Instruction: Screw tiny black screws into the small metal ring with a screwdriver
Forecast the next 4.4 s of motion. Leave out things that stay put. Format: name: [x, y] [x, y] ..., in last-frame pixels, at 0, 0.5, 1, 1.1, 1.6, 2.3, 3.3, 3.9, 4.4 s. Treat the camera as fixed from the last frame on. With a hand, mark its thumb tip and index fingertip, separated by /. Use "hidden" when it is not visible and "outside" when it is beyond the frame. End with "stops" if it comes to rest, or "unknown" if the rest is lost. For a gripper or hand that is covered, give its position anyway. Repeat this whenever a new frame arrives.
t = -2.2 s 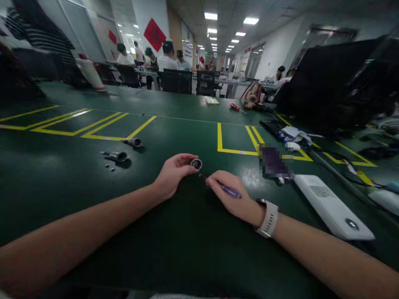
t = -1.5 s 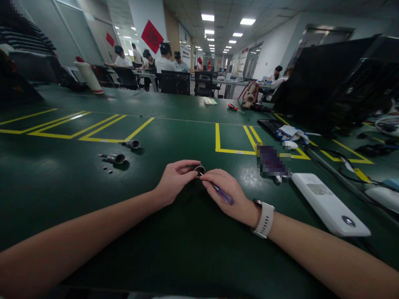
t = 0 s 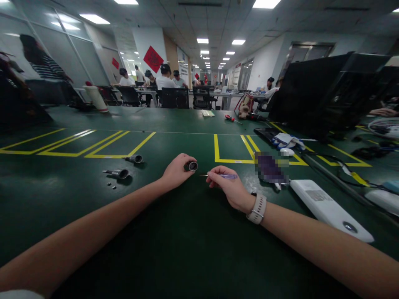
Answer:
purple-handled screwdriver: [222, 176] [213, 173] [210, 177] [209, 176] [208, 175] [206, 172] stops
left hand: [194, 171]/[196, 163] [198, 172]/[196, 169] [197, 171]/[194, 171] stops
right hand: [208, 174]/[208, 176] [207, 171]/[200, 172] [202, 176]/[195, 174] [202, 175]/[195, 173] [202, 175]/[194, 173] [205, 171]/[197, 169] stops

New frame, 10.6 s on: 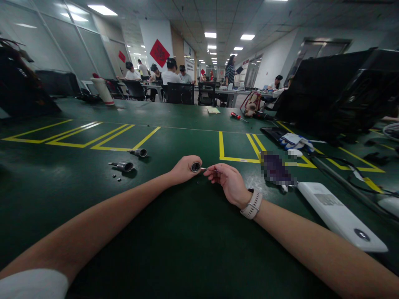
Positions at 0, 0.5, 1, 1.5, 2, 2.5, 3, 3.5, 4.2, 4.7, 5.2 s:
right hand: [216, 166]/[210, 169] [219, 169]/[213, 174] [216, 170]/[211, 175] [214, 168]/[209, 173] [205, 175]/[199, 178] [208, 173]/[200, 178] [210, 172]/[204, 178] [214, 169]/[208, 174] [215, 168]/[209, 174] [217, 165]/[210, 171] [211, 172]/[206, 180]

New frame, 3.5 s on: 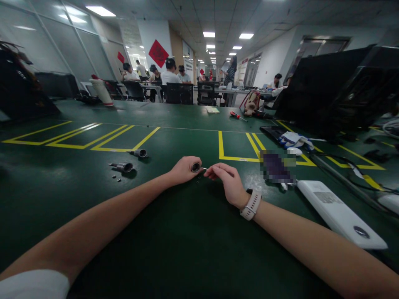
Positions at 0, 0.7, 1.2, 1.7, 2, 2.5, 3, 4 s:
purple-handled screwdriver: [215, 170] [215, 170] [215, 170] [217, 174] [215, 171] [219, 173] [215, 171] [224, 165]
right hand: [213, 168]/[207, 174] [214, 167]/[207, 174] [216, 164]/[209, 170] [209, 171]/[205, 179] [216, 165]/[210, 171] [212, 169]/[208, 178] [216, 164]/[209, 171] [218, 163]/[217, 164]

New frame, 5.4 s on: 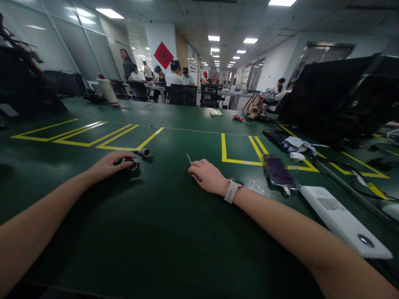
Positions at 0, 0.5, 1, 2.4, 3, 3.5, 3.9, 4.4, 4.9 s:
purple-handled screwdriver: [195, 170] [226, 152] [236, 148] [224, 171] [225, 176] [224, 183] [226, 182] [225, 184] [226, 202]
metal ring housing with stem: [132, 166] [130, 167] [149, 170] [154, 173] [203, 199] [186, 161] [185, 164] [191, 171] [196, 175]
left hand: [132, 162]/[134, 159] [144, 171]/[137, 167] [160, 175]/[149, 175] [155, 166]/[157, 166] [209, 199]/[211, 188] [183, 149]/[186, 161] [187, 167]/[187, 159] [190, 174]/[193, 163] [197, 180]/[199, 169]
right hand: [193, 175]/[188, 176] [225, 152]/[221, 153] [232, 148]/[230, 147] [217, 171]/[212, 171] [216, 175]/[212, 170] [218, 173]/[217, 188] [219, 172]/[218, 185] [216, 176]/[216, 191] [217, 203]/[211, 200]

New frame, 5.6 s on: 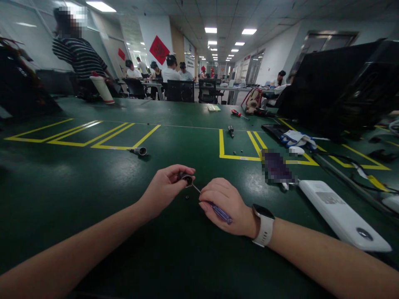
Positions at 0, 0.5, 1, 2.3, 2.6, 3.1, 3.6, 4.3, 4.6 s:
purple-handled screwdriver: [214, 207] [214, 207] [213, 205] [214, 211] [212, 213] [212, 215] [212, 214] [227, 191] [223, 187]
right hand: [203, 207]/[198, 205] [202, 208]/[198, 205] [202, 206]/[199, 204] [202, 210]/[198, 207] [200, 210]/[196, 208] [200, 211]/[197, 210] [201, 209]/[197, 208] [212, 185]/[213, 198] [211, 180]/[215, 195]

